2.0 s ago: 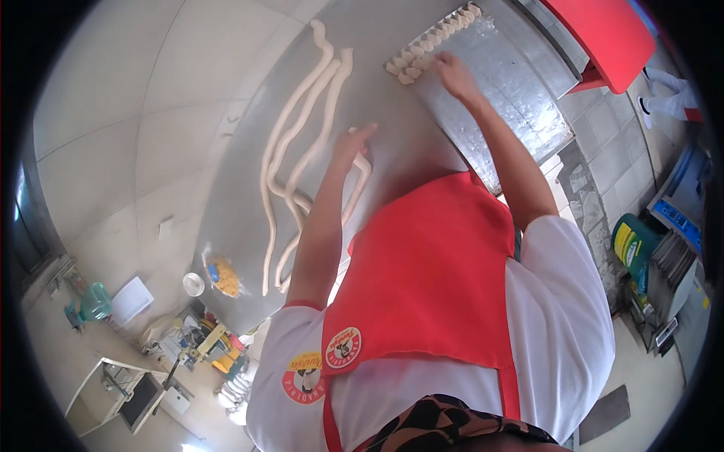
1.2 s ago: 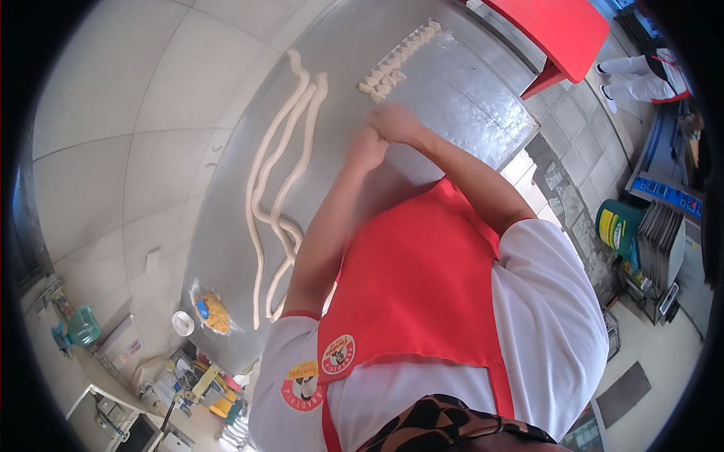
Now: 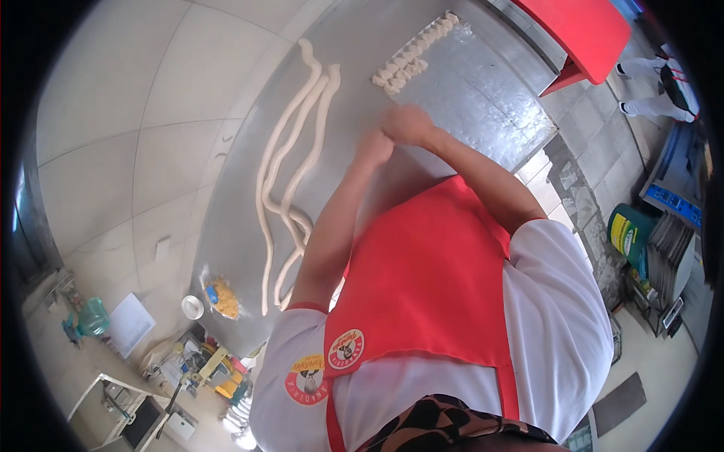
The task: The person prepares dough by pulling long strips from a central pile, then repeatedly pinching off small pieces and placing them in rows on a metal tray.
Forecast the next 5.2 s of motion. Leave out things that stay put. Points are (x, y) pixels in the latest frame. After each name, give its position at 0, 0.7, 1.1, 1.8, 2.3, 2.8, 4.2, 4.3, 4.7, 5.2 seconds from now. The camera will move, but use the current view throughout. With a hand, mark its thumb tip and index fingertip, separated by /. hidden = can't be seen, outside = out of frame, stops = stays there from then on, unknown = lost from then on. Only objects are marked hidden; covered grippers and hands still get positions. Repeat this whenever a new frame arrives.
dough strip worked down to a stub: hidden hidden hidden (374, 147) (367, 185) (366, 182) hidden hidden (370, 180) (360, 180)
left hand: (391, 135)/(387, 136) (383, 153)/(374, 132) (393, 132)/(390, 130) (376, 153)/(367, 136) (391, 134)/(388, 137) (372, 138)/(359, 126) (385, 148)/(378, 131) (386, 147)/(383, 137) (401, 144)/(397, 153) (361, 137)/(350, 144)
right hand: (384, 126)/(388, 126) (381, 132)/(390, 134) (377, 123)/(387, 127) (382, 119)/(391, 120) (383, 129)/(390, 131) (432, 49)/(440, 51) (373, 140)/(385, 146) (370, 131)/(382, 137) (386, 131)/(393, 135) (460, 34)/(466, 35)

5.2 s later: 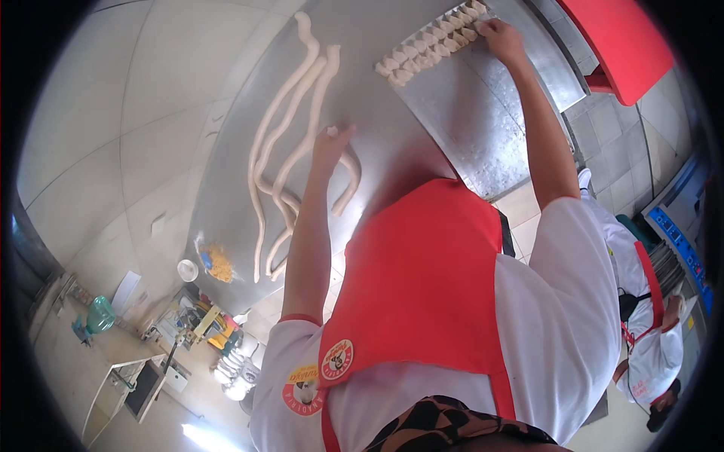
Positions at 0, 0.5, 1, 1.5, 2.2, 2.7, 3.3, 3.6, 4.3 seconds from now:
small pinched dough piece: hidden hidden hidden hidden (480, 46) (480, 46) (483, 15) (488, 17) hidden
left hand: (356, 130)/(344, 135) (389, 146)/(386, 126) (355, 124)/(351, 135) (351, 144)/(342, 132) (386, 139)/(383, 134) (355, 123)/(348, 138) (354, 131)/(345, 142) (349, 140)/(340, 138) (378, 138)/(374, 130)
right hand: (479, 22)/(485, 23) (374, 144)/(380, 141) (399, 100)/(392, 99) (466, 29)/(478, 24) (368, 128)/(381, 134) (478, 20)/(486, 16) (485, 15)/(489, 10) (486, 15)/(490, 10) (360, 129)/(374, 130)

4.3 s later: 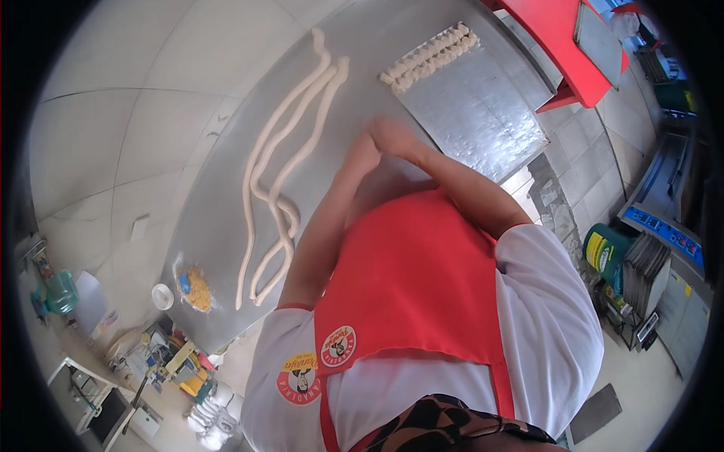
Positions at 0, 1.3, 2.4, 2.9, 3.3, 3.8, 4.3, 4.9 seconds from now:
left hand: (383, 137)/(379, 132) (397, 141)/(392, 143) (396, 142)/(393, 140) (378, 134)/(366, 132) (394, 139)/(393, 128) (374, 131)/(367, 138) (392, 144)/(390, 124) (372, 130)/(366, 139)
right hand: (367, 128)/(377, 133) (384, 123)/(393, 128) (385, 128)/(390, 129) (420, 85)/(428, 83) (388, 125)/(396, 133) (412, 95)/(414, 97) (390, 129)/(398, 132) (413, 101)/(414, 107)

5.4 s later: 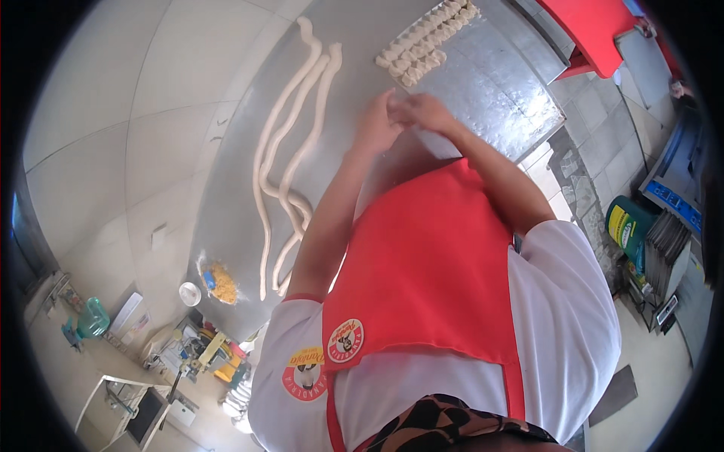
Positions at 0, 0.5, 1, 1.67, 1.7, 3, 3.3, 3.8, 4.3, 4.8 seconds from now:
dough strip worked down to a stub: (361, 135) (366, 126) (370, 118) hidden hidden hidden (343, 125) (363, 94) stops
long dough strip: (292, 167) (292, 167) (292, 167) (292, 167) (292, 167) (292, 167) (292, 167) (292, 154) (330, 191) (322, 216)
left hand: (402, 118)/(394, 101) (396, 121)/(391, 127) (382, 123)/(369, 112) (387, 116)/(382, 121) (380, 116)/(375, 123) (366, 124)/(363, 133) (346, 112)/(347, 121) (339, 108)/(321, 108) (323, 198)/(316, 211) (401, 150)/(391, 136)
right hand: (401, 98)/(409, 104) (395, 111)/(400, 112) (432, 54)/(442, 55) (379, 119)/(386, 121) (387, 111)/(392, 111) (394, 114)/(399, 114) (461, 38)/(468, 37) (350, 53)/(335, 39) (375, 99)/(378, 85) (383, 141)/(389, 138)

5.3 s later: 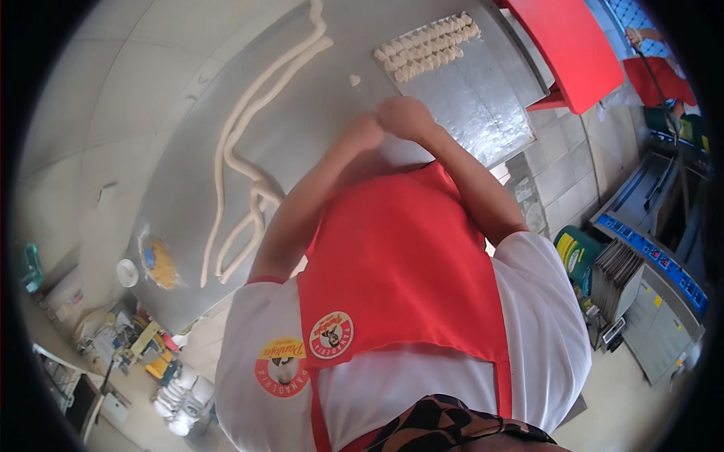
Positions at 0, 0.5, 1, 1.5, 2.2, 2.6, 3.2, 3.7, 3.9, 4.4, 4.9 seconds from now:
long dough strip: (269, 197) (315, 180) (271, 197) (330, 163) (324, 170) (269, 196) (315, 182) (268, 195) (268, 196) (307, 187) (313, 181)
left hand: (382, 123)/(376, 125) (338, 111)/(326, 113) (380, 127)/(377, 107) (366, 115)/(360, 124) (350, 125)/(345, 107) (375, 128)/(374, 118) (341, 106)/(332, 118) (367, 132)/(363, 111) (369, 127)/(367, 118) (327, 111)/(321, 122) (343, 132)/(335, 115)
right hand: (376, 115)/(387, 119) (457, 47)/(466, 47) (375, 117)/(382, 124) (376, 104)/(378, 105) (430, 70)/(434, 70) (366, 111)/(370, 120) (478, 43)/(481, 44) (360, 119)/(365, 123) (356, 112)/(363, 119) (461, 53)/(452, 53) (422, 70)/(424, 69)

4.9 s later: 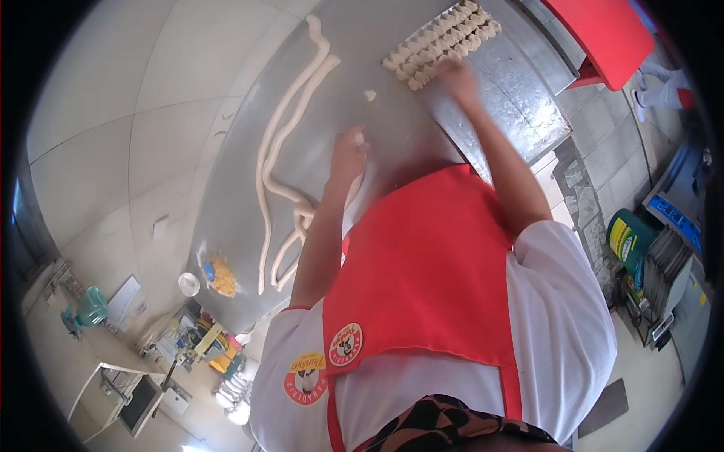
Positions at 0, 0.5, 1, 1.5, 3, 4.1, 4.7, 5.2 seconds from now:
long dough strip: (352, 194) (311, 213) (348, 191) (315, 215) hidden (294, 268) (348, 203) (286, 281)
left hand: (371, 147)/(360, 130) (396, 138)/(396, 136) (367, 137)/(357, 140) (397, 153)/(394, 138) (420, 125)/(413, 128) (407, 137)/(404, 132) (376, 129)/(366, 131) (396, 142)/(393, 127)
right hand: (439, 71)/(443, 69) (386, 126)/(393, 126) (426, 95)/(434, 91) (387, 133)/(395, 137) (411, 114)/(420, 120) (393, 122)/(404, 125) (454, 75)/(460, 73) (385, 133)/(393, 135)

